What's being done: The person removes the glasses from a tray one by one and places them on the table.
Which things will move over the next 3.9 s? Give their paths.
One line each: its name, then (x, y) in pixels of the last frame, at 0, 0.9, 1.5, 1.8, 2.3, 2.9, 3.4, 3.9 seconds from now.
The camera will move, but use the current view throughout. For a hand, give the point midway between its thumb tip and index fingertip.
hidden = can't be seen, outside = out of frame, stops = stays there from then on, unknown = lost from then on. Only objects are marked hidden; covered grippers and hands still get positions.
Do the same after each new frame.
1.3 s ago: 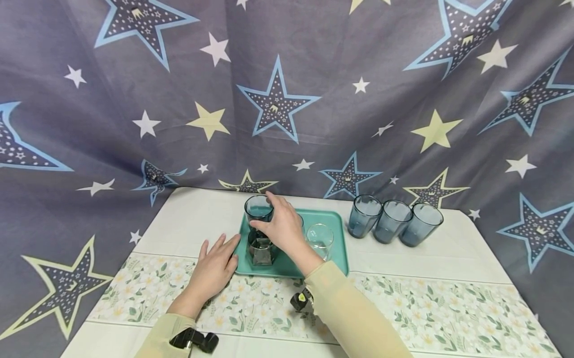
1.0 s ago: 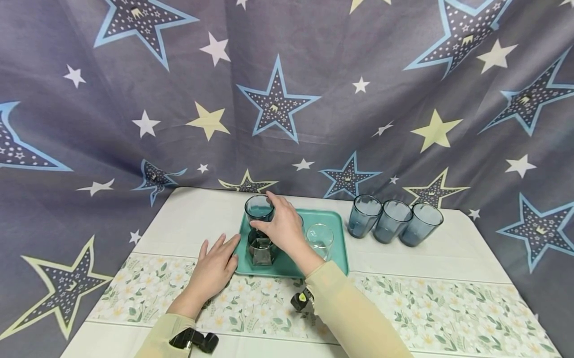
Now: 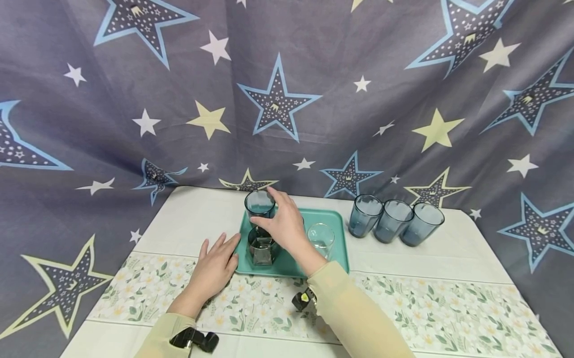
tall blue glass tumbler: (260, 208) (264, 204) (278, 213) (292, 218) (323, 225) (355, 222) (377, 221) (409, 220)
right hand: (254, 201) (258, 195) (273, 203) (286, 209) (317, 216) (350, 210) (376, 208) (409, 206)

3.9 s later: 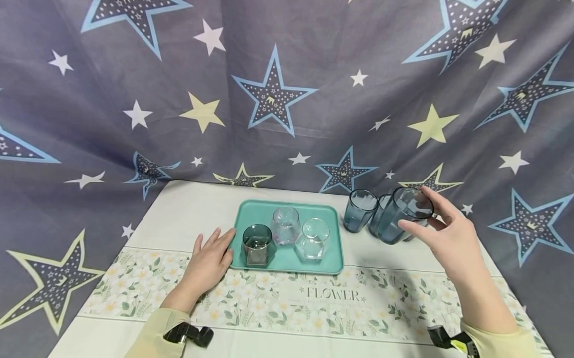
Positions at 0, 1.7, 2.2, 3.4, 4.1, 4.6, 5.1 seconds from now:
tall blue glass tumbler: (404, 215) (453, 228) (447, 225) (441, 221) stops
right hand: (404, 201) (458, 217) (453, 214) (444, 211) (443, 210) (447, 210) (444, 198)

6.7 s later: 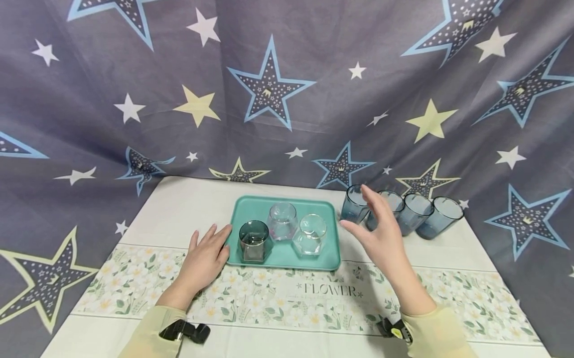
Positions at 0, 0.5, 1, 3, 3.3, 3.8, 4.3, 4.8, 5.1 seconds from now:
clear faceted glass: (310, 235) (310, 235) (310, 235) (310, 233) (314, 232) (329, 228) (345, 222) (355, 223) (359, 226)
right hand: (346, 204) (322, 215) (308, 221) (302, 227) (305, 226) (320, 221) (335, 215) (346, 215) (351, 218)

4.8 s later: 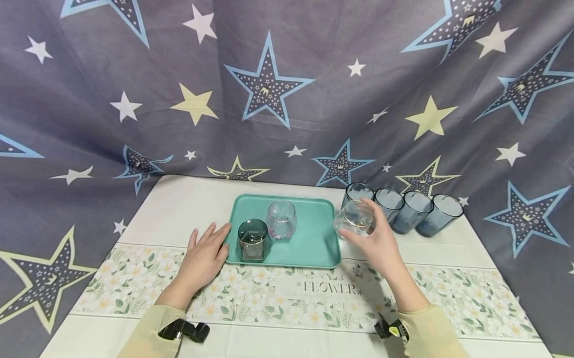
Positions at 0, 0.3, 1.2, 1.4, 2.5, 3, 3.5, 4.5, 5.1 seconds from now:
clear faceted glass: (354, 221) (358, 225) (358, 233) stops
right hand: (345, 214) (350, 216) (350, 222) (350, 223) (350, 224) (350, 224) (352, 220) (332, 211) (306, 211)

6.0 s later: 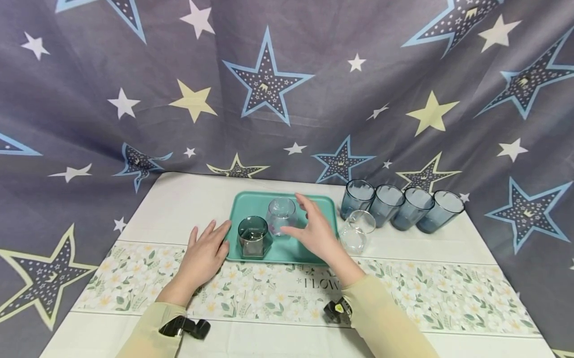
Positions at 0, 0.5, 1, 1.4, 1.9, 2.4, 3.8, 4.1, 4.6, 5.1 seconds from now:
pale pink faceted glass: (281, 217) (281, 217) (281, 216) (282, 216) (288, 217) (300, 221) (366, 231) (383, 228) (404, 225) (405, 229)
right hand: (283, 209) (278, 209) (274, 208) (274, 210) (281, 212) (293, 217) (359, 226) (377, 222) (398, 219) (400, 222)

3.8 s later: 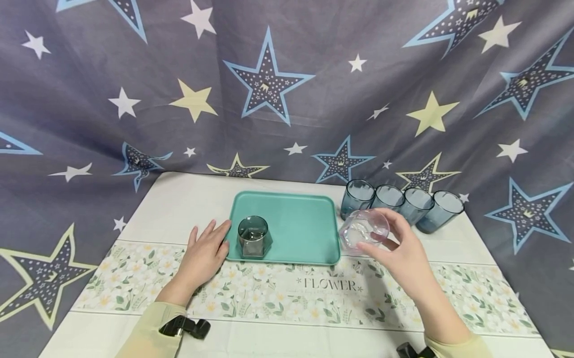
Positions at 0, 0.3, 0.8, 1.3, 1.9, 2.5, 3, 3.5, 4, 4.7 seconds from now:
pale pink faceted glass: (366, 231) (383, 228) (404, 226) (405, 230) (395, 235) (392, 236) (392, 236) (391, 236) (391, 236) hidden
right hand: (359, 226) (377, 222) (398, 219) (400, 222) (390, 227) (387, 226) (386, 227) (388, 225) (390, 219) (356, 209)

